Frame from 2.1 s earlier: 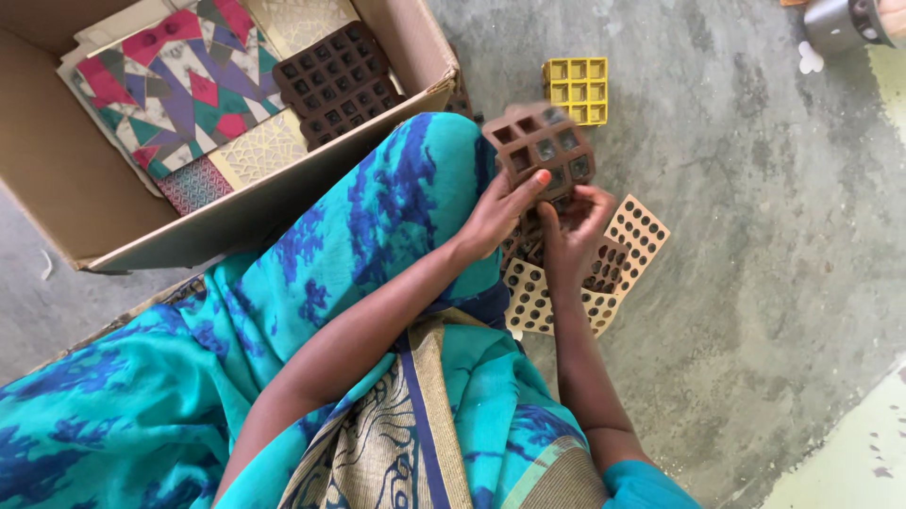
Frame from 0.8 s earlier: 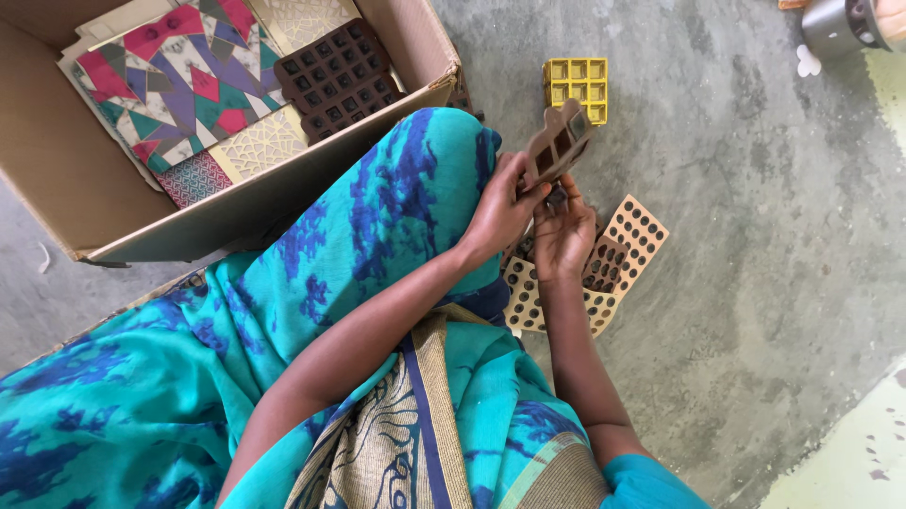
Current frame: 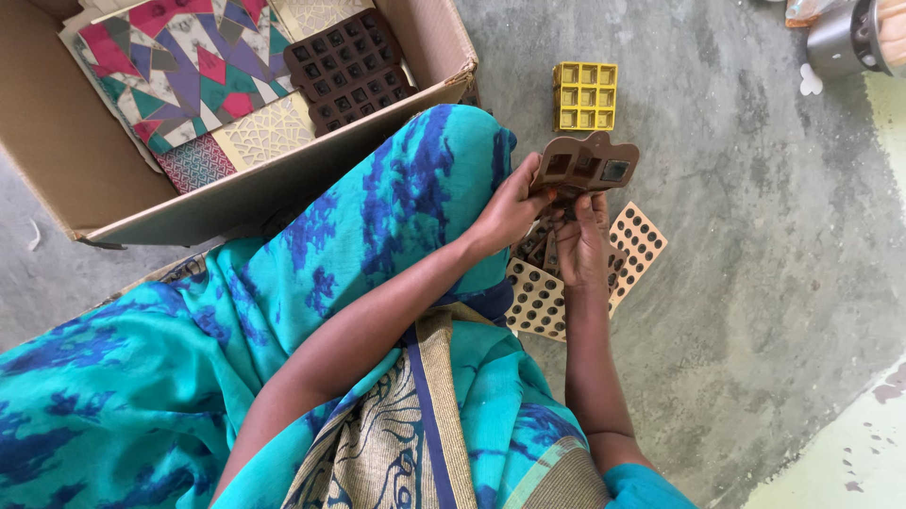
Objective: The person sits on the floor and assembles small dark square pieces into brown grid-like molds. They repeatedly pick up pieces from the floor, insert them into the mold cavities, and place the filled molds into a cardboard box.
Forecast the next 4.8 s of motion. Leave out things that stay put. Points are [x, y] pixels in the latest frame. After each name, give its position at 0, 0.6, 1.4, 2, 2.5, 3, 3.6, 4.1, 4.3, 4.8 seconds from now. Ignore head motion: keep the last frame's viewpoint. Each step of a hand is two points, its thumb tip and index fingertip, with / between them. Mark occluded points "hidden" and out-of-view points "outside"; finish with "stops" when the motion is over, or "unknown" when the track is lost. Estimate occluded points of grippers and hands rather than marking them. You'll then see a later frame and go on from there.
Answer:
brown silicone grid mold: [583, 167] [558, 154] [563, 148] [567, 161] [566, 172] [562, 173] [562, 178] [564, 173] stops
handful of small dark square pieces: [577, 205] [588, 204] [576, 183] [581, 208] [588, 210] [586, 205] [577, 209] [540, 249] hidden hidden
left hand: [555, 194]/[559, 174] [549, 188]/[541, 136] [554, 171]/[561, 164] [560, 175]/[566, 161] [575, 193]/[565, 161] [563, 187]/[559, 183] [561, 198]/[558, 173] [563, 191]/[567, 165] stops
right hand: [586, 198]/[585, 177] [611, 198]/[610, 189] [580, 184]/[589, 171] [613, 207]/[597, 188] [574, 199]/[581, 191] [571, 200]/[588, 182] [609, 194]/[586, 180] [542, 226]/[542, 220] [549, 233]/[552, 226] [566, 185]/[574, 165]

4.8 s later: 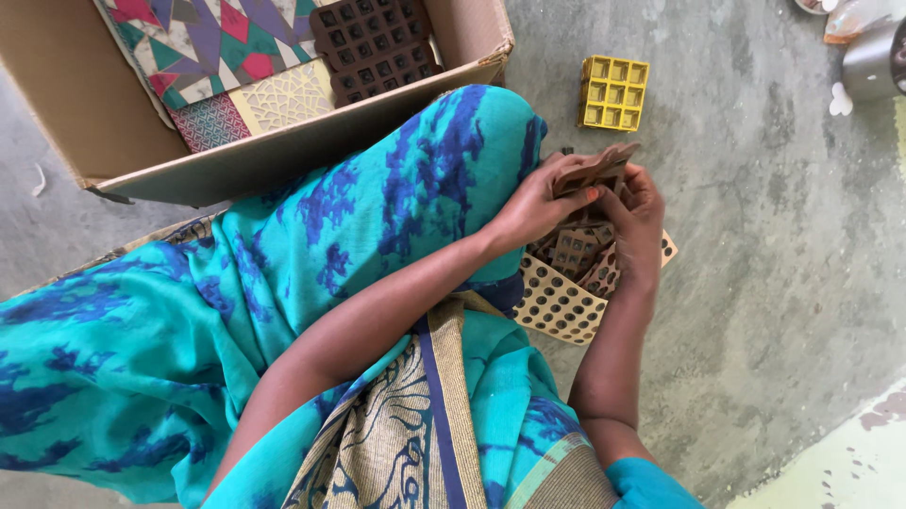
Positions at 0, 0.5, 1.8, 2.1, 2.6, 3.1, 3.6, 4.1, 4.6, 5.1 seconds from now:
brown silicone grid mold: [595, 170] [593, 181] [601, 183] [626, 203] [638, 178] [589, 177] [588, 152] [587, 153] [586, 156] [589, 170]
left hand: [597, 195]/[601, 162] [608, 204]/[602, 163] [593, 190]/[597, 178] [583, 163]/[606, 149] [601, 201]/[613, 153] [598, 194]/[588, 167] [596, 190]/[602, 178] [591, 180]/[595, 177] [592, 204]/[588, 164] [594, 186]/[585, 174]
right hand: [598, 189]/[608, 168] [630, 169]/[628, 161] [614, 202]/[628, 170] [645, 193]/[664, 175] [687, 169]/[710, 166] [627, 181]/[630, 177] [600, 200]/[629, 189] [663, 177]/[645, 166] [611, 185]/[629, 177] [603, 190]/[619, 175]

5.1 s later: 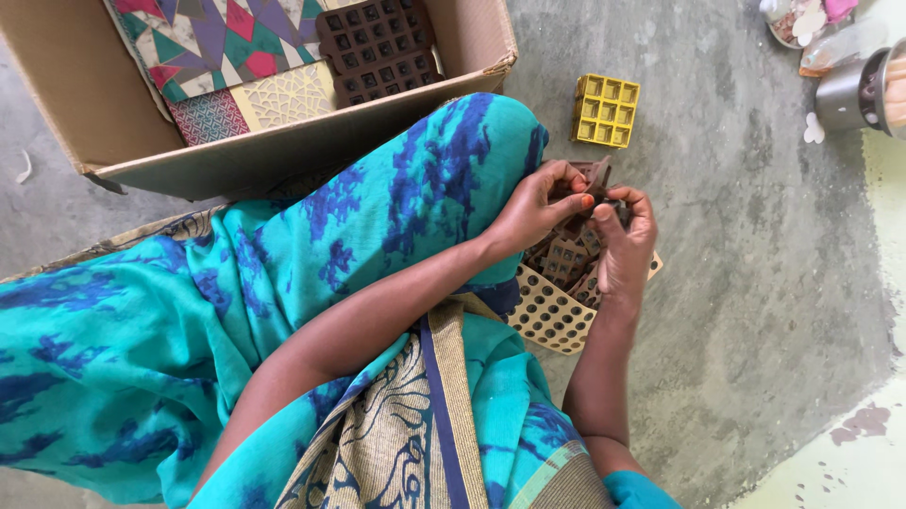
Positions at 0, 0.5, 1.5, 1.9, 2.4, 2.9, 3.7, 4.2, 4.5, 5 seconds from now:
brown silicone grid mold: [592, 184] [610, 191] [596, 175] [561, 147] [574, 184] [574, 184] [574, 184] [574, 184] hidden hidden
brown silicone grid mold: hidden hidden hidden hidden hidden hidden hidden [646, 178] outside outside
brown silicone grid mold: hidden hidden hidden hidden hidden hidden hidden [656, 166] outside [344, 36]
handful of small dark square pieces: [619, 211] [603, 213] [585, 212] hidden hidden hidden hidden hidden hidden hidden
left hand: [589, 201]/[580, 190] [589, 202]/[581, 195] [577, 217]/[589, 179] [571, 219]/[586, 188] [561, 219]/[578, 193] [564, 225]/[576, 201] [553, 237]/[570, 213] [435, 129]/[449, 115] outside/[320, 3] [184, 9]/outside
right hand: [598, 205]/[613, 191] [627, 214]/[616, 194] [594, 192]/[605, 181] [541, 186]/[535, 173] [543, 217]/[540, 222] [493, 217]/[496, 206] [534, 225]/[538, 223] [691, 179]/[715, 172] outside [363, 0]/outside

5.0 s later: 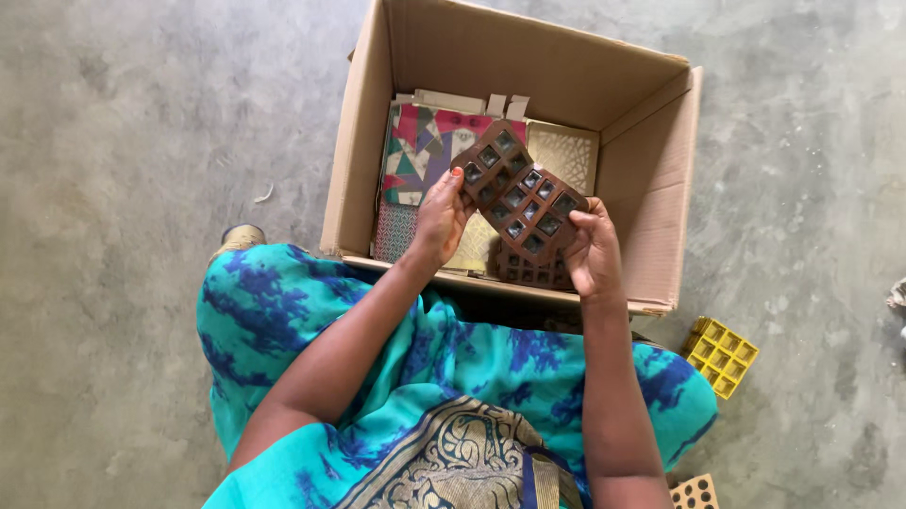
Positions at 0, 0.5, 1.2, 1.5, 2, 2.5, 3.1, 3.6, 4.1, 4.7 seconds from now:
brown silicone grid mold: [491, 161] [508, 185] [496, 200] [492, 200] [491, 204] [483, 205] [484, 205] [499, 216] [485, 219] [487, 216]
brown silicone grid mold: [537, 213] [575, 204] stops
handful of small dark square pieces: hidden hidden hidden hidden [516, 213] [494, 205] [522, 208] [531, 209] [513, 216] [516, 219]
left hand: [455, 170]/[473, 163] [486, 188]/[499, 179] [478, 203]/[482, 198] [466, 198]/[472, 194] [483, 206]/[478, 205] [473, 202]/[474, 201] [471, 201]/[469, 200] [496, 212]/[490, 205] [481, 205]/[479, 206] [488, 206]/[483, 202]
right hand: [578, 215]/[584, 207] [510, 218]/[536, 197] [500, 207]/[505, 193] [536, 192]/[536, 185] [489, 211]/[504, 204] [500, 206]/[499, 193] [535, 192]/[527, 194] [509, 200]/[510, 203] [487, 215]/[504, 196] [511, 193]/[513, 194]

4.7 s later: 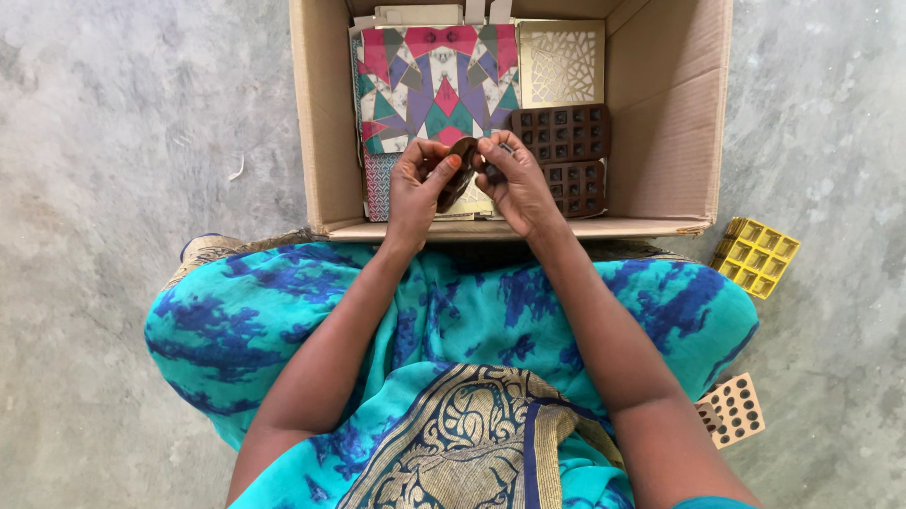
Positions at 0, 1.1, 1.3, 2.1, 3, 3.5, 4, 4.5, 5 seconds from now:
brown silicone grid mold: [459, 170] [470, 147] [457, 142] [448, 131] [450, 127] [454, 131] [451, 125] [449, 146] [448, 132]
handful of small dark square pieces: [493, 168] [530, 151] [530, 139] [514, 130] hidden hidden hidden [527, 143] [512, 149]
left hand: [457, 159]/[451, 154] [458, 156]/[465, 136] [446, 149]/[453, 133] [442, 146]/[447, 127] [430, 144]/[420, 142] [432, 148]/[432, 147] [452, 157]/[449, 158] [409, 136]/[412, 136] [419, 146]/[407, 129]
right hand: [483, 138]/[486, 138] [519, 124]/[516, 117] [497, 129]/[505, 125] [534, 113]/[521, 98] [460, 157]/[457, 148] [456, 164]/[464, 147] [466, 151]/[461, 142] [563, 105]/[539, 117] [494, 138]/[493, 131]

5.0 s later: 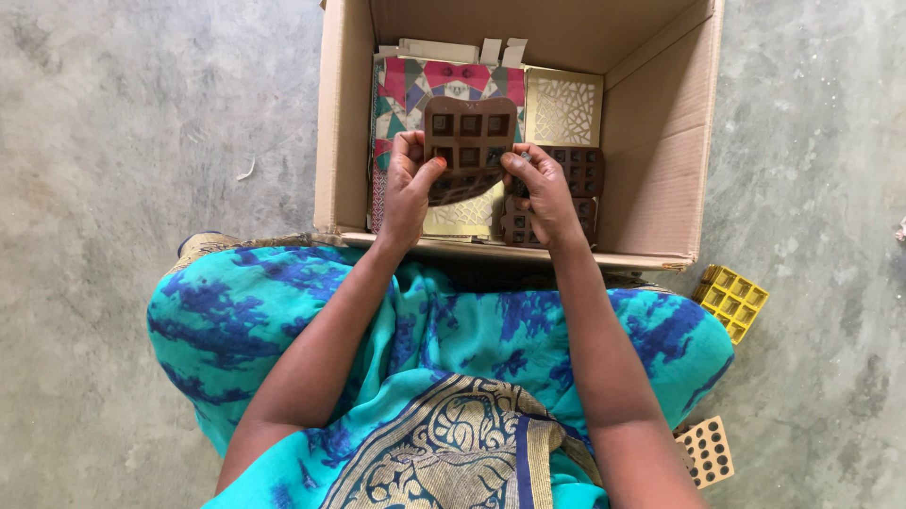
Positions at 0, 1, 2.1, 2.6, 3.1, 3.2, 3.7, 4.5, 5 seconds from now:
brown silicone grid mold: [467, 148] [449, 164] [461, 169] [428, 191] [413, 189] [413, 186] [427, 182] [512, 153] [484, 131]
handful of small dark square pieces: [525, 167] [496, 174] [584, 169] [778, 344] [644, 379] [634, 382] hidden hidden hidden
left hand: [440, 159]/[431, 142] [462, 168]/[463, 157] [467, 175]/[467, 154] [421, 187]/[419, 169] [406, 188]/[401, 170] [406, 187]/[400, 170] [421, 187]/[407, 159] [469, 179]/[464, 143] [470, 166]/[465, 157]
right hand: [508, 158]/[508, 152] [473, 175]/[486, 151] [622, 146]/[598, 136] [823, 343]/[814, 324] [663, 365]/[664, 360] [649, 364]/[651, 359] [681, 341]/[687, 333] [546, 141]/[551, 125] [476, 155]/[497, 126]

